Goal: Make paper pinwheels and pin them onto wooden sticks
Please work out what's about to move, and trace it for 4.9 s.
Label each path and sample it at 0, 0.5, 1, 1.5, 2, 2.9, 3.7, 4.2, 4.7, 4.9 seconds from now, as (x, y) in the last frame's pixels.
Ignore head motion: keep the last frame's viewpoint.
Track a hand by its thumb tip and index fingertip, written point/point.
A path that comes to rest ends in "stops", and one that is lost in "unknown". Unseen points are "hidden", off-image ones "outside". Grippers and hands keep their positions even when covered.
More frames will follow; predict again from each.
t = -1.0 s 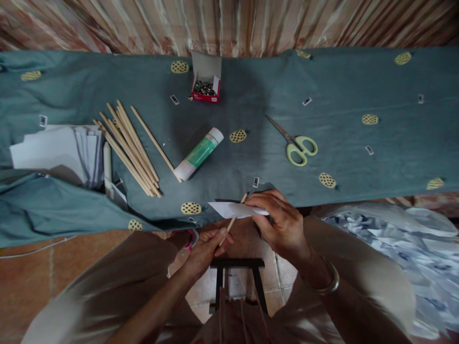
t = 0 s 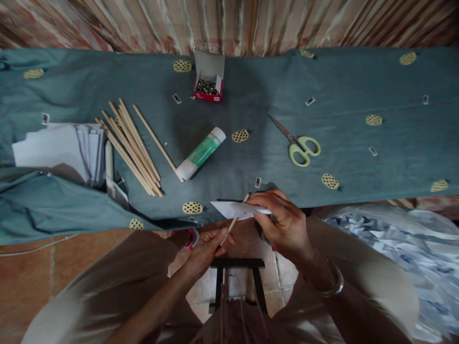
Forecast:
white paper pinwheel on a wooden stick: (238, 211) (240, 203) (239, 203) (234, 219) (235, 213) (233, 212) (235, 203) stops
left hand: (228, 228)/(232, 246) (233, 235)/(236, 250) (236, 251)/(239, 257) (230, 241)/(237, 243) (230, 229)/(236, 237) (230, 228)/(237, 237) (233, 233)/(238, 242) (237, 253)/(242, 251) stops
right hand: (255, 208)/(245, 205) (250, 201)/(245, 199) (245, 196)/(246, 197) (248, 217)/(244, 215) (253, 213)/(243, 208) (249, 209)/(236, 205) (243, 200)/(237, 197) (239, 195)/(243, 195) (232, 204)/(241, 194) (231, 205)/(240, 193)

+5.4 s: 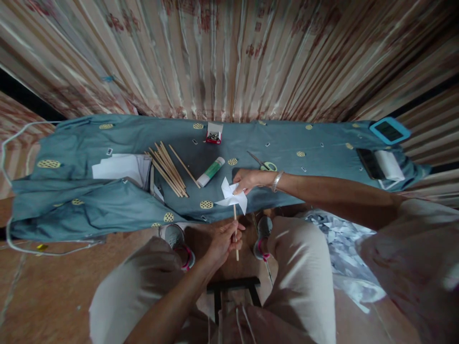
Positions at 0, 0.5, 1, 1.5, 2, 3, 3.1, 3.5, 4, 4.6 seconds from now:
white paper pinwheel on a wooden stick: (233, 197) (232, 197) (245, 180) (252, 156) (256, 156) (248, 152) (247, 152) (248, 151) (249, 153) (250, 155)
left hand: (240, 221)/(243, 230) (233, 220)/(234, 230) (247, 208)/(248, 215) (254, 179)/(253, 188) (258, 178)/(255, 187) (253, 175)/(251, 184) (252, 175)/(251, 183) (252, 175)/(249, 186) stops
right hand: (231, 201)/(236, 192) (231, 200)/(235, 193) (259, 166)/(257, 167) (270, 158)/(261, 160) (264, 161)/(260, 160) (266, 157)/(262, 163) (263, 159)/(261, 167) (252, 169)/(249, 177) (253, 164)/(253, 176) (272, 155)/(269, 157)

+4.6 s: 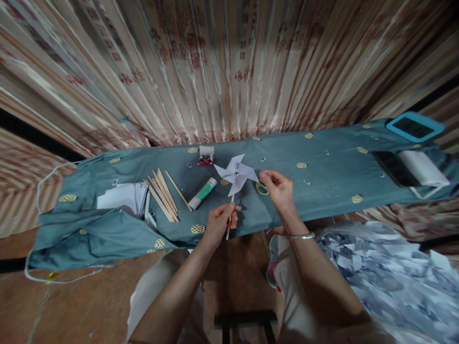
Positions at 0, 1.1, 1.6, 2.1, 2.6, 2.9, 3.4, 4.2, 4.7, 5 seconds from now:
right hand: (260, 174)/(259, 175) (237, 189)/(239, 194) (245, 184)/(245, 193) (249, 180)/(250, 182) (245, 182)/(247, 186) (242, 186)/(243, 191) (234, 191)/(237, 197) (248, 180)/(249, 184) (241, 185)/(244, 191) (237, 188)/(240, 194)

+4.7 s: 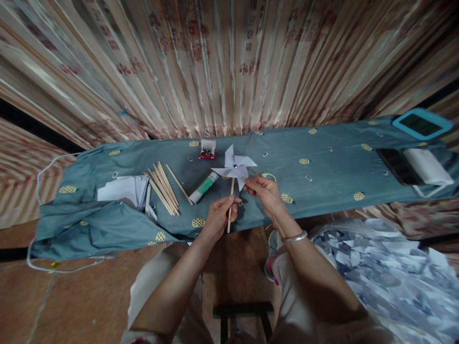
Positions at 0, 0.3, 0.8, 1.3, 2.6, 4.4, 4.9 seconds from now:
white paper pinwheel on a wooden stick: (235, 170) (237, 169) (237, 170) (237, 171) (240, 172) (327, 135) (329, 135)
left hand: (238, 195)/(242, 202) (239, 195)/(242, 202) (239, 197)/(243, 203) (240, 196)/(243, 203) (242, 198)/(243, 206) (230, 198)/(232, 196) (231, 198)/(233, 197)
right hand: (243, 180)/(246, 186) (239, 182)/(242, 188) (233, 184)/(238, 192) (257, 173)/(257, 175) (234, 187)/(237, 197) (328, 162)/(332, 164) (342, 155)/(345, 155)

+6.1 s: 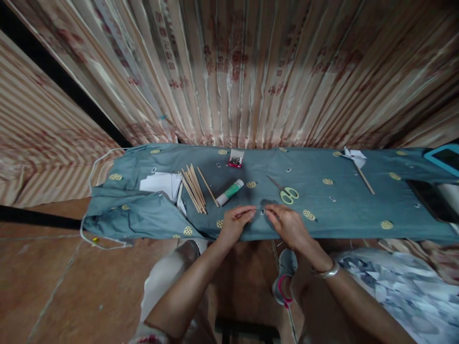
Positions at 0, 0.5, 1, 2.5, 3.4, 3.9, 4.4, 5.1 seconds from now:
left hand: (258, 213)/(256, 210) (246, 247)/(251, 256) unknown
right hand: (267, 212)/(262, 209) (256, 214)/(250, 213) (255, 214)/(250, 213) (255, 215)/(250, 214) (177, 196)/(176, 189) (174, 198)/(172, 193) (173, 188)/(168, 186) (160, 182)/(158, 178)

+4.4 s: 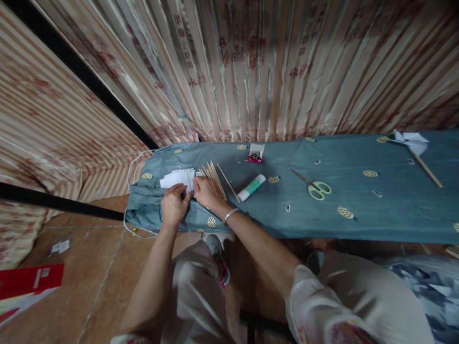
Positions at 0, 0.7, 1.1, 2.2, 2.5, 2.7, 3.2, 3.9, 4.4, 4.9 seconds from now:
white square paper sheet: hidden (173, 180) (174, 180) (274, 197) (280, 202) (280, 201) (280, 200) (282, 202) (281, 202) (288, 197)
left hand: (190, 193)/(188, 188) (189, 194)/(190, 190) (190, 195)/(190, 190) (259, 211)/(269, 196) (279, 220)/(286, 216) (282, 219)/(286, 217) (291, 219)/(294, 217) (290, 226)/(293, 223) (290, 227)/(294, 225) (289, 208)/(293, 209)
right hand: (196, 183)/(192, 182) (184, 179)/(182, 175) (185, 174)/(182, 174) (289, 197)/(290, 198) (297, 202)/(297, 204) (299, 203)/(296, 196) (295, 216)/(288, 210) (297, 215)/(294, 204) (305, 205)/(300, 200) (306, 199)/(306, 210)

